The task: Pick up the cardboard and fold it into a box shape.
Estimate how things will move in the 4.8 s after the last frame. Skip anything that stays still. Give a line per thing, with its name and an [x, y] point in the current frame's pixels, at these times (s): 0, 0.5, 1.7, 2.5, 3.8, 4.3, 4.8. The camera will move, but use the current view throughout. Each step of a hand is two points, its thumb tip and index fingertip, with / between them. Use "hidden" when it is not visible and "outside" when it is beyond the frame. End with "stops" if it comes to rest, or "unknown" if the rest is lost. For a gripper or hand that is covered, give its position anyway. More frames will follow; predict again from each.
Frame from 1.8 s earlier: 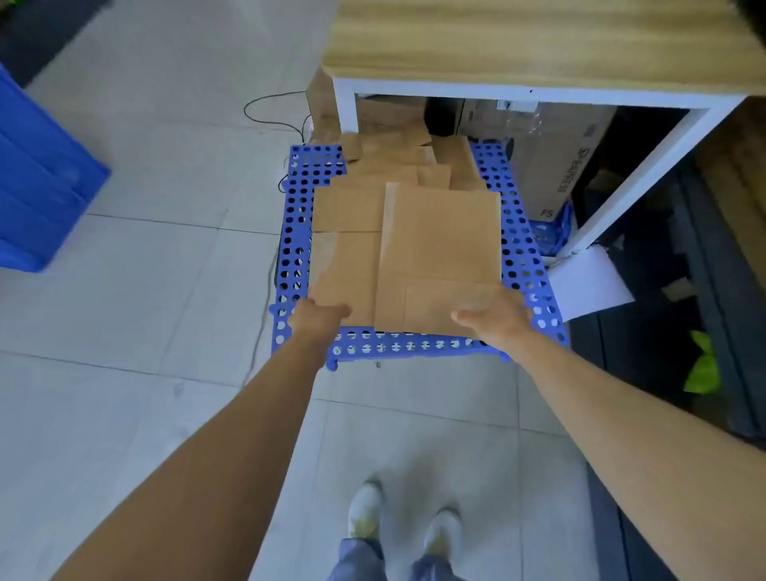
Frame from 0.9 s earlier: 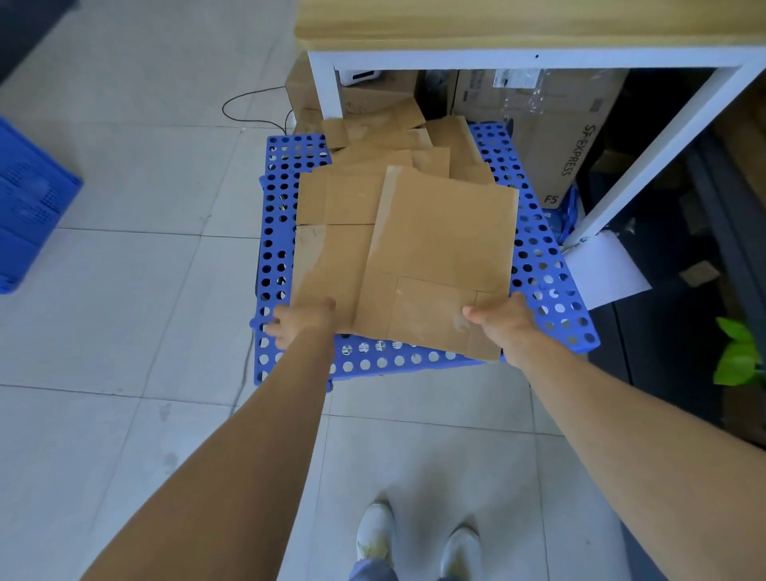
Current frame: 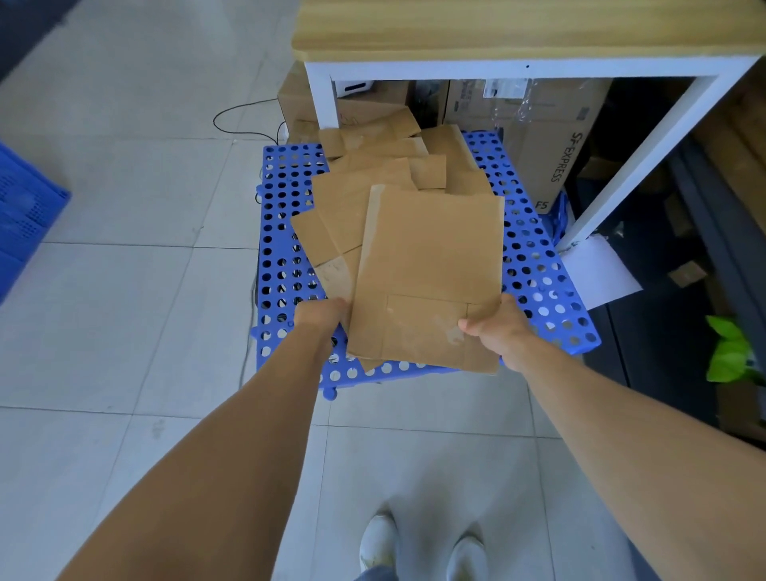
brown cardboard box: [429, 278] [448, 212] hidden hidden hidden hidden hidden
flattened brown cardboard: [330, 254] [321, 203] hidden hidden hidden hidden hidden
left hand: [340, 311]/[334, 312] [304, 243]/[296, 238] unknown
right hand: [457, 321]/[490, 302] [535, 241]/[526, 232] unknown

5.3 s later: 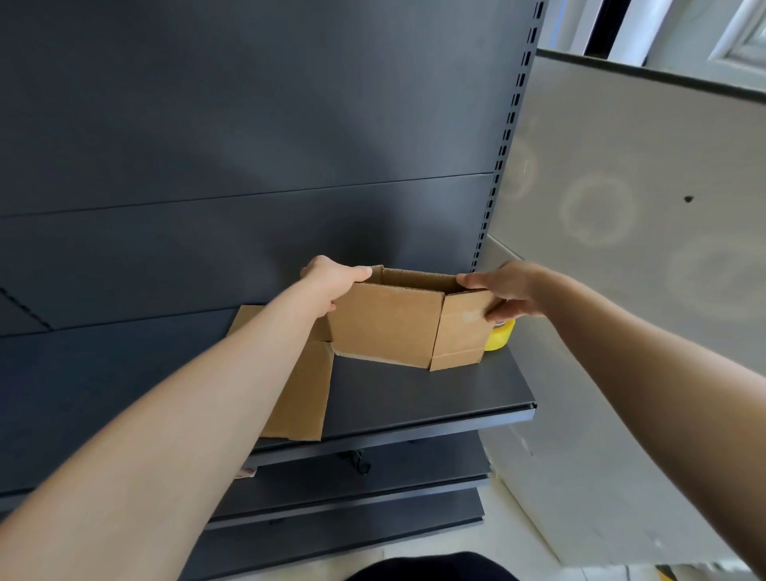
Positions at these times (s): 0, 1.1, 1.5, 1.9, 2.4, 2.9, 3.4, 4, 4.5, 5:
brown cardboard box: [407, 319] [386, 347] [404, 395] [390, 348] [392, 339] [390, 325] stops
left hand: [368, 268]/[333, 266] [361, 286]/[351, 297] [384, 290]/[368, 304] [372, 314]/[356, 320] [329, 287]/[313, 292] [333, 289]/[325, 275] [346, 296]/[336, 272] [365, 291]/[357, 281] [368, 315]/[369, 294] [367, 308]/[335, 276]
right hand: [454, 281]/[475, 293] [440, 305]/[460, 270] [440, 289]/[429, 296] [455, 273]/[444, 275] [454, 300]/[429, 269] [438, 296]/[434, 265] [434, 285]/[430, 269] [429, 297]/[445, 273] [447, 298]/[441, 256] [432, 248]/[430, 280]

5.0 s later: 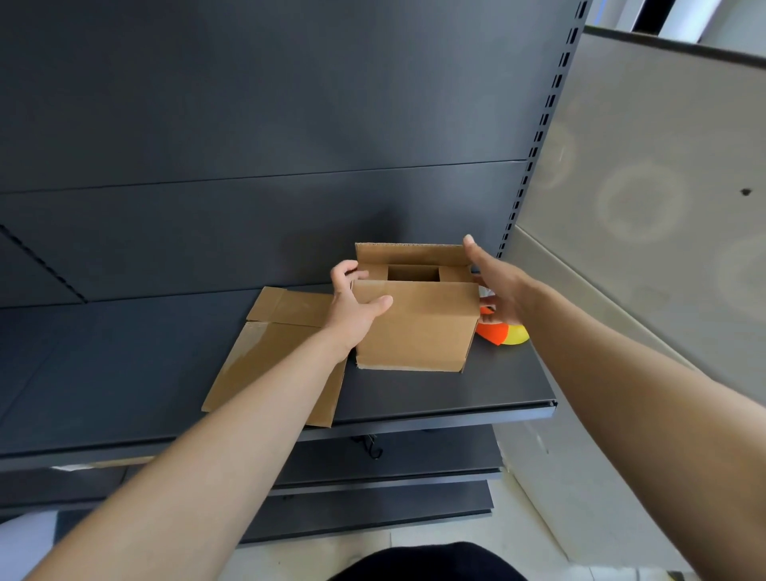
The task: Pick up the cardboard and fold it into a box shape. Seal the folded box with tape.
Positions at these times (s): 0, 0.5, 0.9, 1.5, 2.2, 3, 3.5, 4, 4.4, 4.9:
orange tape dispenser with tape roll: [502, 329] [502, 329] [502, 329] [505, 309] [523, 211] [445, 240] [435, 252] [452, 252] [413, 242] [410, 237]
left hand: [388, 295]/[357, 261] [393, 297]/[383, 260] [397, 285]/[394, 285] [404, 283]/[408, 287] [408, 282]/[411, 283] [394, 218]/[396, 238] [381, 270]/[385, 270] [351, 248]/[350, 260] [327, 256]/[331, 267] [328, 225]/[335, 228]
right hand: [459, 237]/[454, 270] [458, 268]/[455, 266] [456, 280]/[452, 259] [488, 329]/[483, 297] [535, 193]/[527, 213] [466, 196]/[469, 237] [442, 202]/[461, 244] [450, 218]/[474, 240] [411, 213]/[449, 229] [419, 209]/[447, 229]

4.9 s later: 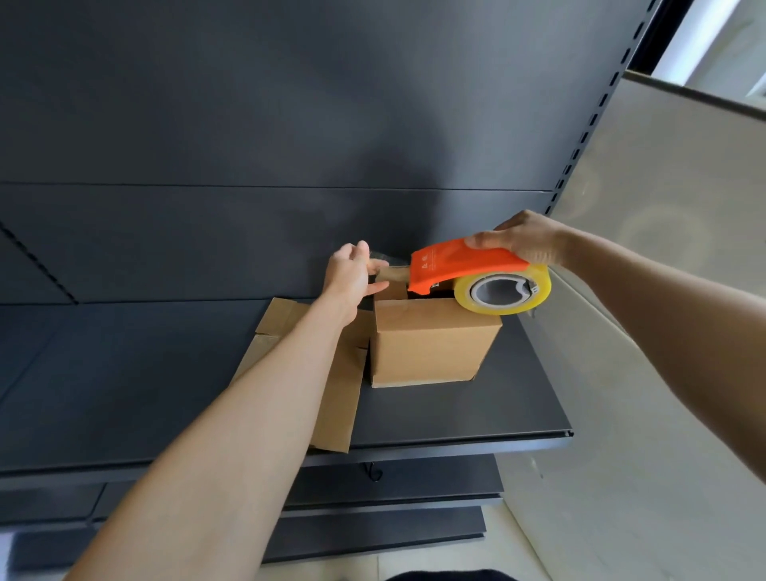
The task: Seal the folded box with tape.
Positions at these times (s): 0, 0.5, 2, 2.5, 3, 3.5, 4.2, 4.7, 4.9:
brown cardboard box: [431, 333] [435, 333] [439, 343] [437, 344] stops
orange tape dispenser with tape roll: [486, 273] [482, 238] [532, 251] [510, 263] [487, 283] [480, 278] [461, 285] stops
left hand: [360, 243]/[365, 246] [358, 245]/[374, 256] [411, 321]/[394, 249] [407, 322]/[378, 248] [400, 321]/[372, 255] [375, 287]/[361, 272] [337, 309]/[335, 314] [365, 323]/[363, 337] [370, 323]/[366, 340]
right hand: [461, 236]/[484, 257] [461, 192]/[478, 209] [507, 202]/[518, 223] [488, 214]/[501, 236] [460, 237]/[479, 259] [457, 236]/[473, 261] [423, 246]/[457, 265] stops

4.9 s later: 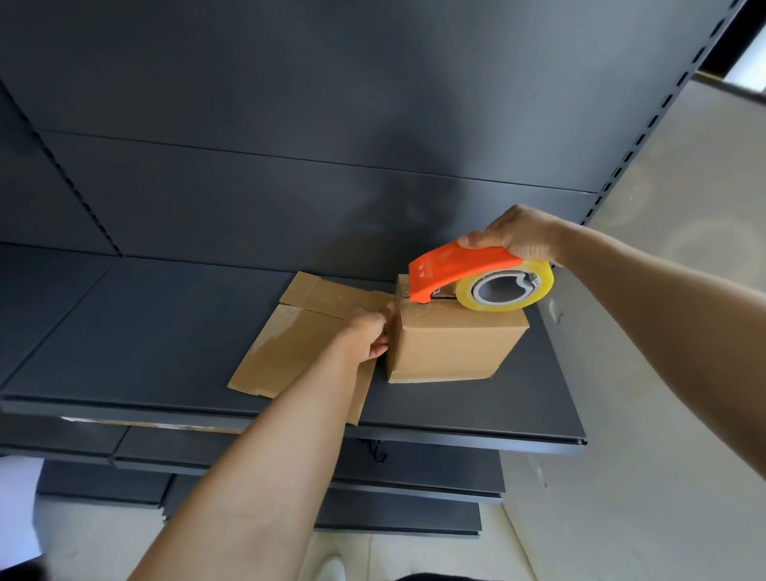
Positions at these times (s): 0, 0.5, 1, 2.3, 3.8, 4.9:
brown cardboard box: [455, 334] [456, 334] [458, 333] [474, 337] [478, 332] [478, 326]
orange tape dispenser with tape roll: [488, 273] [488, 272] [491, 269] [607, 292] [640, 357] [661, 383]
left hand: [394, 304]/[389, 321] [392, 302]/[390, 287] [438, 312]/[423, 263] [437, 306]/[476, 266] [434, 304]/[470, 278] [568, 319]/[532, 277]
right hand: [455, 237]/[484, 255] [455, 234]/[485, 252] [459, 234]/[483, 253] [628, 270]/[591, 268] [635, 337]/[641, 341] [667, 361]/[665, 369]

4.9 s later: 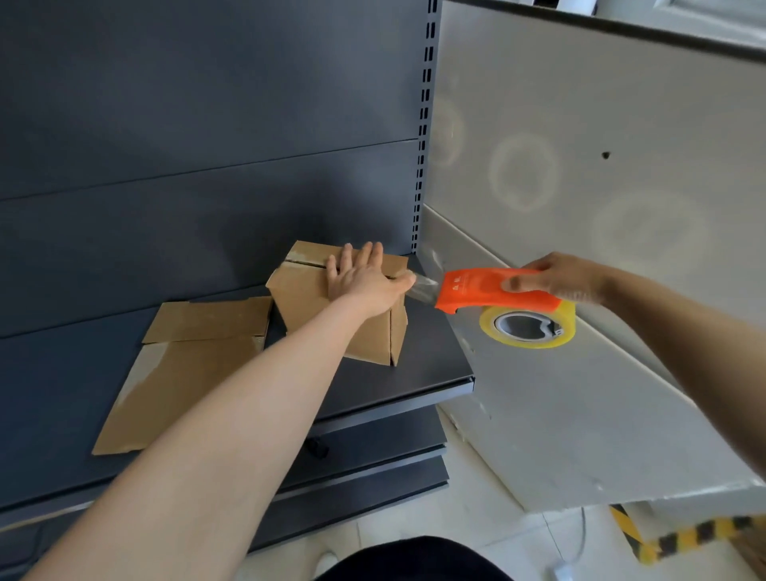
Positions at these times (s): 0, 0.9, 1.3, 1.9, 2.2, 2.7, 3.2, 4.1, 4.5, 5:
brown cardboard box: [342, 304] [337, 303] [335, 305] [326, 304] [326, 305] [309, 314] [256, 282] outside outside outside
orange tape dispenser with tape roll: [512, 304] [454, 315] [424, 273] [405, 303] [405, 303] [405, 303] [405, 303] [405, 303] hidden hidden
left hand: [412, 272]/[377, 240] [402, 281]/[369, 241] [364, 266]/[366, 242] [326, 258]/[332, 239] [293, 255]/[279, 259] [267, 241]/[256, 262] [182, 247]/[188, 260] outside outside outside
right hand: [497, 286]/[505, 292] [429, 310]/[451, 296] [426, 273]/[436, 271] [396, 250]/[401, 269] [364, 276]/[384, 279] [364, 281]/[363, 290] [330, 255]/[324, 267] [8, 364]/outside outside outside

